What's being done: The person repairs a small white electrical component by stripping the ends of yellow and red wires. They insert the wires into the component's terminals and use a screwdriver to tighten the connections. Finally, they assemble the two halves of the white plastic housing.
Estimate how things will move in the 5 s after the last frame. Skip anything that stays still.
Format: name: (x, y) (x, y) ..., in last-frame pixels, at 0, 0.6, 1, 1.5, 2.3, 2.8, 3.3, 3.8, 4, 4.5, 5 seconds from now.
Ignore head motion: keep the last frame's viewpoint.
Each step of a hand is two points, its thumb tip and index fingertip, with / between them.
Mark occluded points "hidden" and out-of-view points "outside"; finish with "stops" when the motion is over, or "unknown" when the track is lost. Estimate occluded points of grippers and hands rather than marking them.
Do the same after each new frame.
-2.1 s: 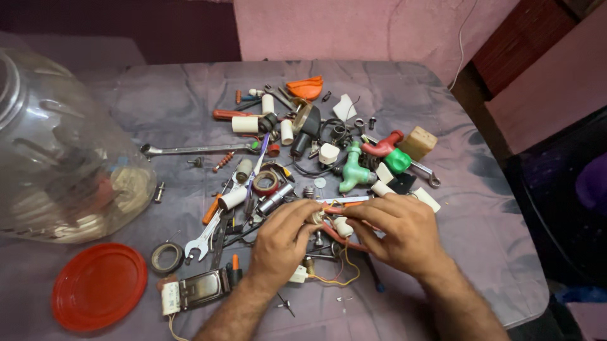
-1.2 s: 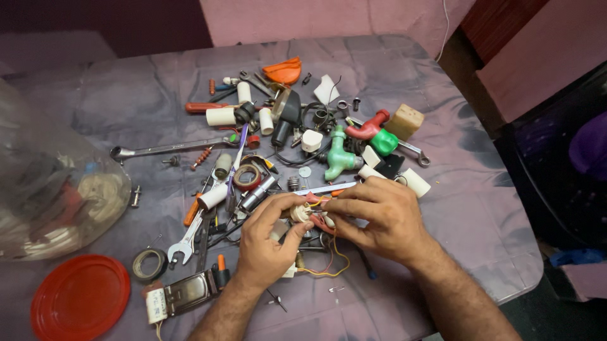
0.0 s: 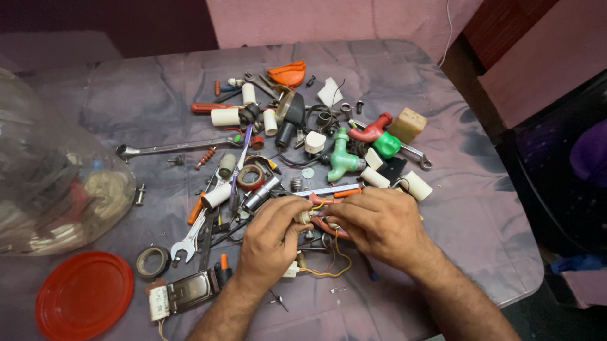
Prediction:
white bulb holder body: (303, 217) (303, 218) (305, 219) (303, 221) (306, 224) (290, 209) (273, 195) (264, 195) (265, 195) (270, 199) (271, 201)
white bulb holder cap: (334, 224) hidden hidden hidden hidden (327, 223) (329, 208) (340, 185) (336, 191) (320, 195) (318, 192)
yellow and red wires with white inline switch: (337, 262) (338, 265) (337, 264) (338, 265) (337, 264) (333, 263) (325, 257) (351, 241) (358, 239) (369, 255) (370, 259)
left hand: (305, 223)/(306, 203) (305, 225)/(305, 202) (302, 227)/(306, 204) (302, 227)/(307, 204) (302, 226)/(314, 206) (299, 216)/(290, 194) (283, 201)/(272, 182) (270, 198)/(263, 183) (272, 199)/(265, 183) (279, 202)/(274, 185) (279, 204)/(273, 187)
right hand: (338, 225)/(326, 207) (324, 228)/(325, 211) (328, 227)/(330, 216) (325, 231)/(323, 212) (331, 226)/(333, 225) (325, 222)/(345, 192) (321, 223)/(339, 195) (345, 196)/(339, 177) (342, 196)/(335, 181) (351, 200)/(335, 184) (344, 205)/(335, 184)

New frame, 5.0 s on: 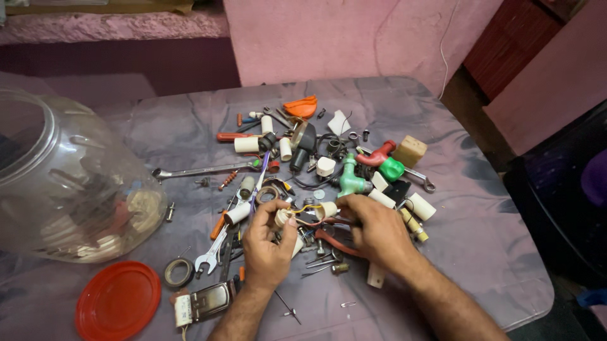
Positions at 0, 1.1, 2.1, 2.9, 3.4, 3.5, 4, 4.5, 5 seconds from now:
white bulb holder body: (285, 218) (292, 227) (314, 231) (315, 232) (314, 232) (318, 235) (321, 239) (319, 235) (321, 231)
white bulb holder cap: (327, 210) (331, 217) (331, 222) (328, 228) (329, 229) (332, 230) (333, 235) (332, 230) (332, 226)
left hand: (292, 221)/(287, 205) (298, 228)/(294, 211) (324, 238)/(316, 217) (328, 242)/(314, 224) (327, 241)/(318, 220) (330, 245)/(319, 224) (335, 248)/(325, 227) (329, 244)/(319, 223) (328, 243)/(318, 221)
right hand: (351, 222)/(342, 203) (335, 236)/(331, 207) (339, 239)/(332, 213) (335, 247)/(327, 222) (335, 244)/(329, 218) (333, 239)/(330, 218) (334, 230)/(337, 218) (337, 239)/(335, 221) (332, 230)/(333, 215)

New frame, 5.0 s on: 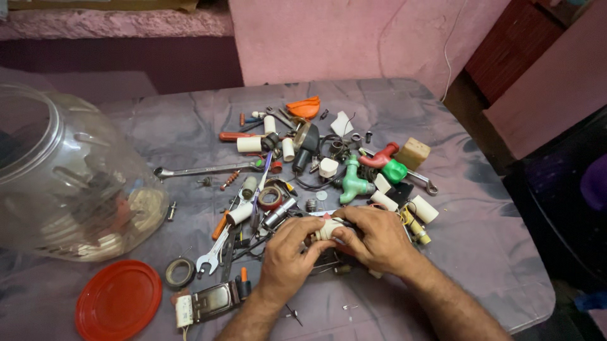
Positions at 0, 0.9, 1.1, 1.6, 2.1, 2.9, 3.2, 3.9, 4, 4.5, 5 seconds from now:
white bulb holder body: (323, 232) (322, 234) (321, 235) (320, 234) (319, 231) (316, 230) (316, 229) (310, 220) (318, 226) (325, 232) (320, 235)
white bulb holder cap: (335, 227) (334, 227) (335, 229) (335, 227) (333, 226) (327, 217) (324, 217) (327, 221) (331, 223) (332, 224) (329, 229)
yellow and red wires with white inline switch: (377, 273) (400, 218) (400, 217) (400, 215) (401, 214) (390, 207) (377, 204) (392, 209) (392, 209) (385, 206) (381, 204)
left hand: (331, 244)/(321, 222) (333, 245)/(325, 218) (334, 246)/(324, 219) (335, 244)/(322, 218) (332, 239)/(322, 216) (322, 236)/(314, 213) (323, 234)/(313, 211) (316, 227)/(315, 206) (327, 237)/(317, 213) (320, 237)/(320, 213) (318, 235)/(322, 212)
right hand: (334, 231)/(336, 216) (336, 228)/(337, 218) (336, 229)/(336, 217) (338, 231)/(335, 214) (336, 231)/(337, 214) (328, 235)/(332, 202) (329, 233)/(328, 204) (330, 236)/(331, 210) (332, 238)/(330, 210) (338, 230)/(330, 210) (335, 237)/(327, 215)

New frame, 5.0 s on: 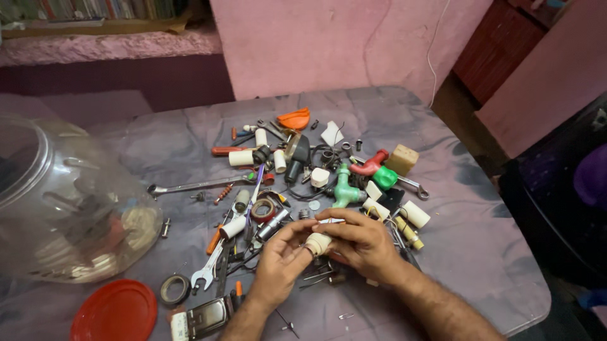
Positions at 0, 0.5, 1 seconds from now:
white bulb holder body: (314, 247) (304, 241) (285, 228)
white bulb holder cap: (322, 241) (311, 231) (295, 217)
yellow and red wires with white inline switch: (372, 214) (341, 215) (328, 211)
left hand: (312, 248)/(315, 224) (304, 242)/(313, 221) (281, 230)/(292, 205)
right hand: (328, 249)/(319, 228) (350, 233)/(349, 202) (335, 260)/(323, 239)

